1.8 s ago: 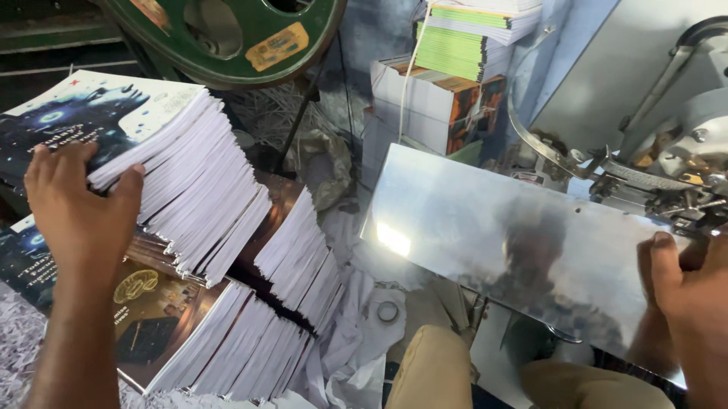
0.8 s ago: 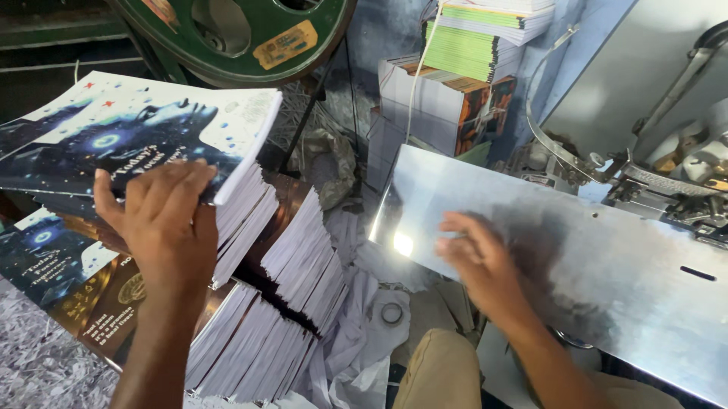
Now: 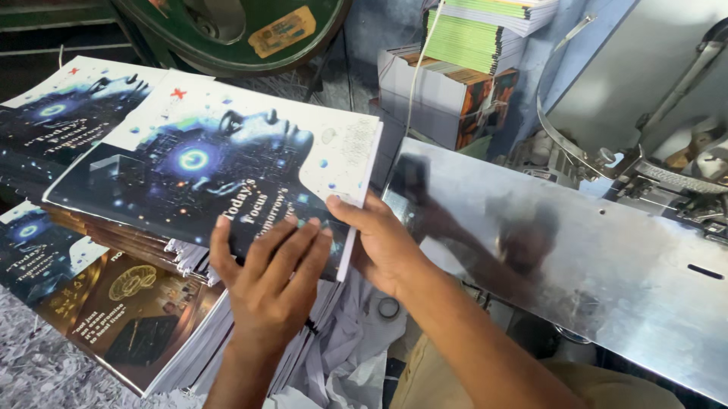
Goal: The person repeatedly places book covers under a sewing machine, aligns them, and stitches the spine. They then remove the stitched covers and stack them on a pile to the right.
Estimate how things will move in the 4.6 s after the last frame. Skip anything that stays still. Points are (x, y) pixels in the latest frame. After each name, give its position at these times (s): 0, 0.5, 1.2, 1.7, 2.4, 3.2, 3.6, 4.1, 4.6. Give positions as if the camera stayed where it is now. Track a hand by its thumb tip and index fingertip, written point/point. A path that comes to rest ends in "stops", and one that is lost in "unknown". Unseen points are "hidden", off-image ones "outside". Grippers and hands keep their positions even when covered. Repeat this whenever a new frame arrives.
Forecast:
notebook with blue face cover: (227, 168) (347, 172) (458, 218) (493, 223) (502, 225) (494, 226) (495, 226) (485, 232) (464, 227)
left hand: (315, 243)/(325, 234) (366, 264)/(381, 235) (452, 184)/(489, 141) (493, 187)/(522, 157) (506, 184)/(538, 162) (428, 158)/(426, 150) (410, 191)/(412, 187) (407, 225)/(412, 207) (382, 224)/(386, 210)
right hand: (333, 197)/(321, 186) (429, 219)/(418, 196) (523, 255)/(513, 233) (546, 268)/(540, 244) (552, 272)/(543, 251) (553, 274)/(547, 252) (557, 273)/(547, 253) (558, 272)/(545, 254) (565, 279)/(574, 229)

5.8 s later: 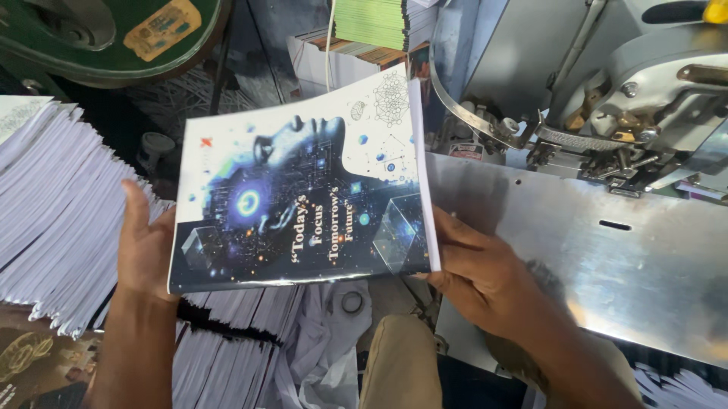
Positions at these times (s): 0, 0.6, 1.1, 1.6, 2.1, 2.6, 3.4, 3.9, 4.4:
notebook with blue face cover: (303, 195) (325, 199) (351, 205) (373, 200) (387, 211) (400, 217) (443, 228) (469, 233) (495, 238)
left hand: (123, 186)/(220, 194) (155, 197)/(221, 166) (263, 162)/(245, 124) (300, 140)/(289, 121) (323, 145)/(314, 129) (338, 155)/(332, 132) (381, 176)/(374, 138) (406, 181)/(399, 143) (425, 189)/(419, 148)
right hand: (424, 271)/(411, 261) (437, 221)/(424, 197) (449, 196)/(438, 183) (461, 174)/(453, 173) (473, 182)/(478, 201) (489, 185)/(493, 202) (539, 197)/(546, 213) (572, 201)/(580, 216) (603, 203)/(612, 213)

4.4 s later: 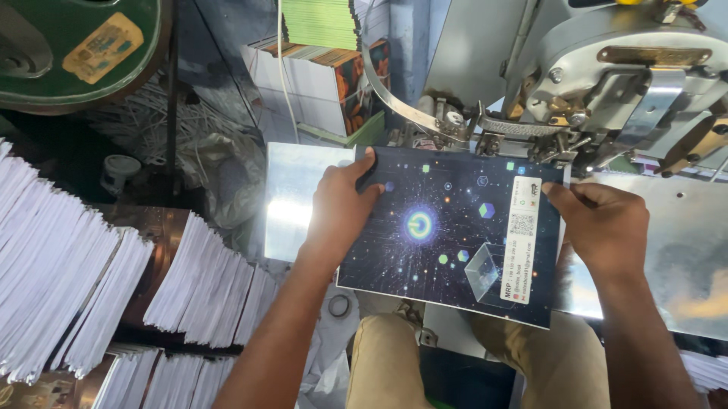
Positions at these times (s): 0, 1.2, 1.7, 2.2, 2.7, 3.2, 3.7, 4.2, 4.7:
notebook with blue face cover: (453, 233) (491, 237) (498, 238) (498, 236) (505, 237) (527, 241) (549, 244) (560, 246) (564, 245)
left hand: (380, 190)/(370, 150) (419, 196)/(410, 156) (425, 198)/(415, 159) (425, 197)/(414, 155) (430, 196)/(418, 161) (453, 200)/(442, 165) (473, 204)/(462, 167) (485, 208)/(475, 171) (489, 206)/(477, 170)
right hand: (552, 188)/(563, 196) (591, 207)/(612, 174) (600, 207)/(610, 173) (600, 207)/(611, 173) (600, 203)/(615, 174) (600, 206)/(604, 176) (569, 205)/(614, 175) (581, 206)/(624, 178) (585, 208)/(632, 175)

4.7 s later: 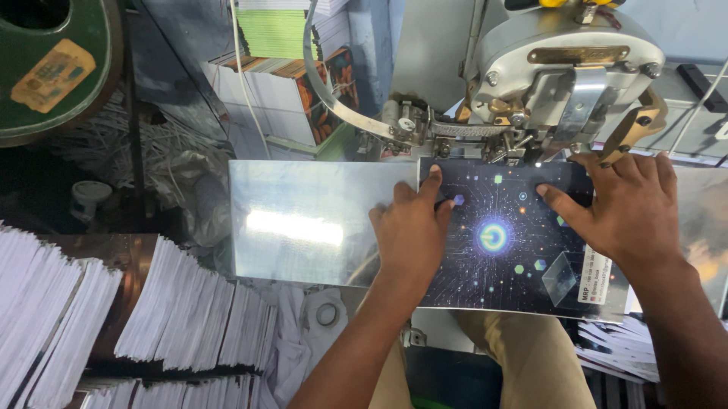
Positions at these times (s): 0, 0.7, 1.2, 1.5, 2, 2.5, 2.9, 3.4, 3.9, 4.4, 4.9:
notebook with blue face cover: (524, 237) (533, 238) (558, 239) (573, 240) (588, 240) (606, 240) (613, 239) (615, 240) (616, 240) (614, 243) (620, 241)
left hand: (449, 205)/(435, 171) (458, 205)/(444, 171) (480, 207)/(465, 172) (484, 221)/(477, 174) (490, 219)/(492, 176) (505, 220)/(506, 180) (511, 221)/(513, 180) stops
right hand: (542, 199)/(584, 163) (547, 195)/(582, 154) (543, 195)/(552, 165) (520, 186)/(562, 163) (531, 191)/(583, 159) (545, 192)/(597, 171) (552, 194)/(604, 180) (554, 194)/(608, 180) (552, 194)/(606, 182) (571, 205)/(602, 167) (623, 215)/(612, 152)

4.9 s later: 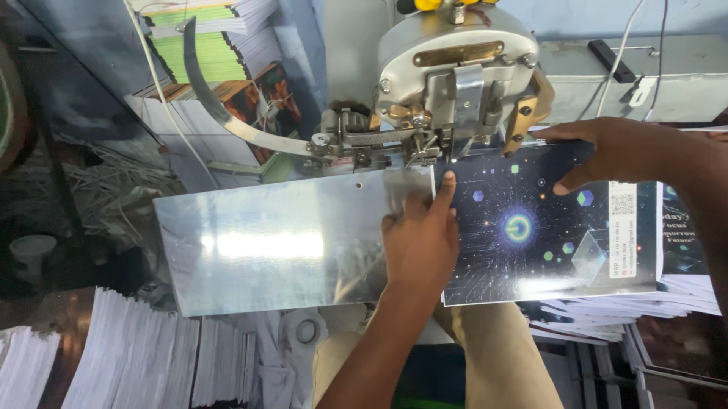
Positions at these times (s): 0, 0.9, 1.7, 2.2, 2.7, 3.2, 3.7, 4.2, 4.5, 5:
notebook with blue face cover: (552, 223) (600, 214) (642, 209) (668, 215) (630, 219) (617, 232) (628, 249) (688, 234) (707, 215) outside
left hand: (452, 215)/(450, 177) (511, 247)/(503, 202) (694, 248)/(674, 253) (659, 249)/(663, 244) (573, 212)/(573, 203) (554, 206)/(561, 201) (566, 208)/(577, 205) (617, 217)/(622, 214) (614, 241)/(619, 233) (560, 233)/(567, 215)
right hand: (554, 197)/(538, 137) (622, 172)/(626, 148) (718, 247)/(719, 227) (672, 320)/(695, 288) (581, 333)/(608, 294) (630, 333)/(672, 317) (629, 360)/(626, 324) (663, 345)/(667, 318) (688, 321)/(698, 299) outside

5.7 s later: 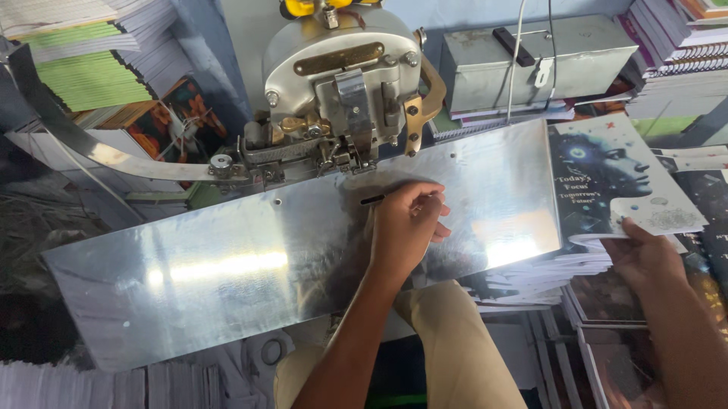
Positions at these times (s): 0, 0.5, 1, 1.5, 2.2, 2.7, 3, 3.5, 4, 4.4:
notebook with blue face cover: (614, 178) (601, 193) (603, 192) (598, 194) (608, 195) stops
left hand: (437, 199)/(445, 191) (440, 201)/(448, 196) (441, 202)/(449, 196) (440, 203)/(448, 197) (433, 202)/(446, 195) (426, 194)/(440, 189) (430, 200)/(439, 192) (399, 212)/(383, 209) (340, 234)/(304, 221) (278, 231)/(223, 208)
right hand: (629, 220)/(627, 210) (613, 225)/(612, 228) (607, 230)/(625, 233) (609, 235)/(637, 263) (574, 136)/(568, 143) (450, 159)/(445, 142) (441, 163)/(439, 146) (440, 166)/(440, 146) (441, 167)/(442, 144) (424, 180)/(419, 161)

